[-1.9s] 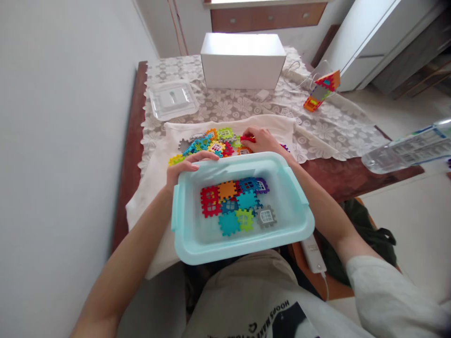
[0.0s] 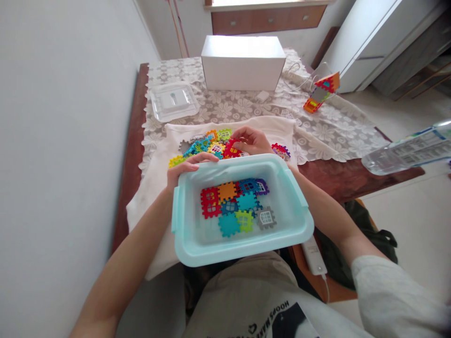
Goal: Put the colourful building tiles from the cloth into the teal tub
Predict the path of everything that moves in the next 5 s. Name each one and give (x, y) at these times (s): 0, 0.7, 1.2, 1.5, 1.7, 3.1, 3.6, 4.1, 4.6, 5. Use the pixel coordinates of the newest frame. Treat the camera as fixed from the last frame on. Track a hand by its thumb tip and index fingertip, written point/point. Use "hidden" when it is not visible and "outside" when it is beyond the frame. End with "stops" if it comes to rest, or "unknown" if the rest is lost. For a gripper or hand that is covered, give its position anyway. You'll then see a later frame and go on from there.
red window tile: (233, 148) (232, 149) (232, 150) (232, 149) (232, 149) (232, 150) (232, 149) (232, 149) (233, 144) (270, 161)
right hand: (229, 147)/(234, 141) (233, 149)/(228, 146) (231, 148)/(235, 147) (234, 150)/(235, 149) (236, 149)/(233, 148) (236, 145)/(240, 148) (231, 145)/(236, 145) (233, 145)/(239, 146) (234, 138)/(240, 138) (255, 143)/(248, 138)

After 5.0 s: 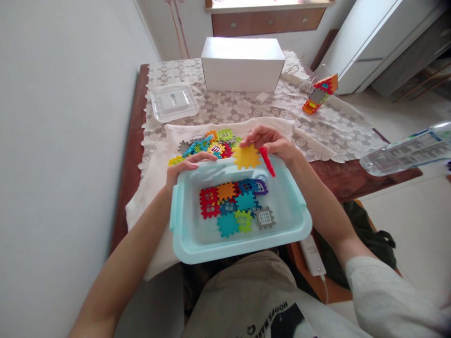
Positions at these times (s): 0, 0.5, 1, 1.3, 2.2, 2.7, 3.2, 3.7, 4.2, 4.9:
teal plastic tub: (240, 208) (238, 208) (238, 208) (237, 210) (242, 195) (243, 194) (243, 194) (245, 194) (244, 198) (242, 199)
red window tile: (268, 161) (258, 213) stops
solid yellow tile: (246, 156) (221, 189) stops
lime green window tile: hidden (225, 137) (228, 137) (229, 142) (241, 146) (248, 139) (260, 159) (259, 185) stops
teal building tile: hidden hidden hidden hidden hidden hidden (249, 173) (235, 183) stops
left hand: (196, 166)/(210, 160) (197, 168)/(205, 159) (196, 166)/(211, 161) (196, 166)/(211, 159) (193, 166)/(212, 155) (195, 168)/(215, 150) (195, 167)/(211, 152) (195, 170)/(217, 152) stops
right hand: (254, 143)/(247, 139) (227, 155)/(222, 140) (232, 157)/(225, 141) (233, 154)/(233, 153) (236, 156)/(231, 145) (236, 141)/(238, 137) (266, 141)/(243, 140) (271, 158)/(264, 145) (263, 157)/(256, 145) (249, 139)/(252, 133)

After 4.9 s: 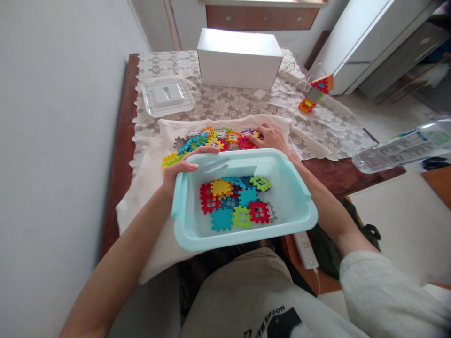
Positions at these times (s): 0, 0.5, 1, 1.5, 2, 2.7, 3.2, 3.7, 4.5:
purple window tile: (247, 134) (243, 135) (249, 130) (272, 116) (237, 182) stops
red cut-out tile: hidden hidden (249, 143) (272, 137) (260, 183) stops
solid yellow tile: hidden hidden hidden (246, 143) (244, 145) (263, 124) (269, 211) stops
purple window tile: hidden hidden hidden hidden hidden (248, 144) (248, 144) (251, 145) (253, 131)
right hand: (247, 137)/(250, 131) (244, 143)/(243, 132) (248, 136)/(253, 128) (267, 118)/(262, 115) (244, 138)/(245, 128) (261, 126)/(255, 125) (246, 140)/(245, 136) (248, 145)/(249, 140) (257, 121)/(257, 126)

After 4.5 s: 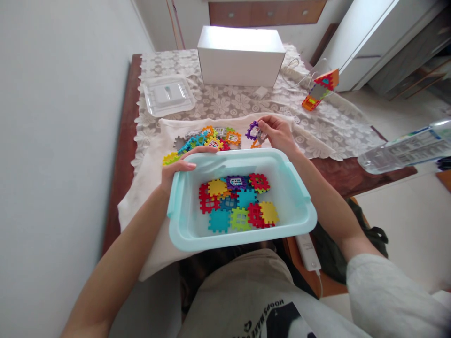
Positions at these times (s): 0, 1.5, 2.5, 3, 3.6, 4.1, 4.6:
purple window tile: (253, 131) (244, 171) stops
grey window tile: (261, 136) (263, 174) stops
orange window tile: hidden hidden (248, 145) (258, 146) (256, 146) (258, 143) (255, 148)
right hand: (257, 120)/(258, 125) (243, 147)/(240, 138) (240, 155)/(241, 147) (254, 153)/(253, 145) (252, 153)/(247, 146) (250, 148)/(248, 144) (252, 157)/(246, 150)

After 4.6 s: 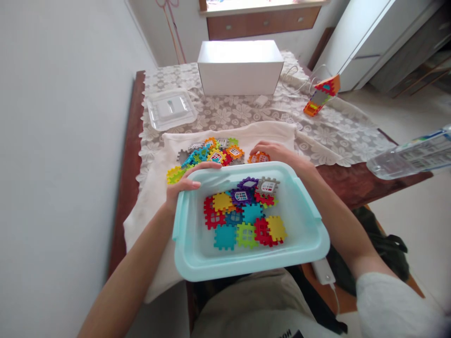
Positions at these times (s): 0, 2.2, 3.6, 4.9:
orange window tile: (259, 158) (260, 151) (252, 192) (252, 192)
blue cut-out tile: hidden hidden (250, 162) (275, 149)
right hand: (256, 167)/(250, 160) (257, 148)/(250, 146) (249, 172)/(240, 168) (276, 146)/(272, 139)

